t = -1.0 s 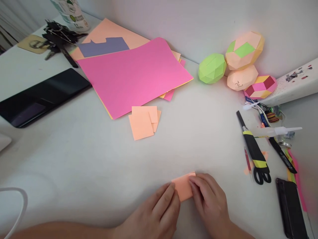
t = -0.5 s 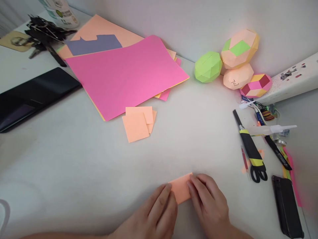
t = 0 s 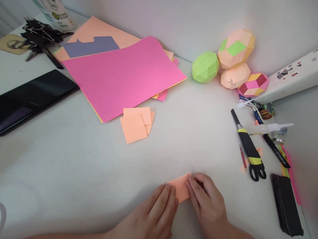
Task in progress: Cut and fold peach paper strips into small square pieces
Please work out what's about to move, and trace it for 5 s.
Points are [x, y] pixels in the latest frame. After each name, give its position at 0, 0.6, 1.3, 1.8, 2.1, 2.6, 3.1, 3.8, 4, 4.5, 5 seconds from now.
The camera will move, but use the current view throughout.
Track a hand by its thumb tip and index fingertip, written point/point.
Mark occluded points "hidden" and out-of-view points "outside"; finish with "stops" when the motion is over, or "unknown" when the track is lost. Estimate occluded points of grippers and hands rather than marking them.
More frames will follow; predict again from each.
folded peach paper piece: [180, 189] [180, 188] [181, 189] [182, 188] [185, 189] [183, 193] [187, 212] [181, 218] [178, 217] [181, 226] [192, 223]
left hand: [174, 225]/[177, 200] [175, 224]/[179, 199] [171, 236]/[177, 206] [171, 230]/[171, 210] [172, 218]/[171, 211] [174, 207]/[175, 206] [179, 206]/[173, 213] [176, 213]/[168, 219] [174, 207]/[165, 211] [177, 218]/[172, 220] [182, 218]/[171, 215]
right hand: [190, 180]/[190, 186] [189, 180]/[189, 185] [192, 185]/[185, 181] [196, 185]/[194, 166] [210, 189]/[200, 176] [196, 203]/[188, 205] [197, 209]/[194, 213] [198, 210]/[199, 219] [207, 200]/[208, 204] [189, 219]/[191, 230] [200, 216]/[204, 226]

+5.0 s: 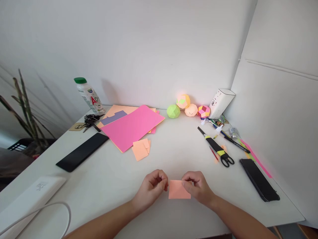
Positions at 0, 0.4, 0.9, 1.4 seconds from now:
folded peach paper piece: [179, 189] [175, 179] stops
left hand: [169, 180]/[165, 185] [175, 184]/[177, 185] [176, 187]/[176, 189] [174, 185]/[171, 188]
right hand: [182, 183]/[187, 190] [177, 187]/[177, 178] [179, 188]/[177, 175] [181, 184]/[179, 173]

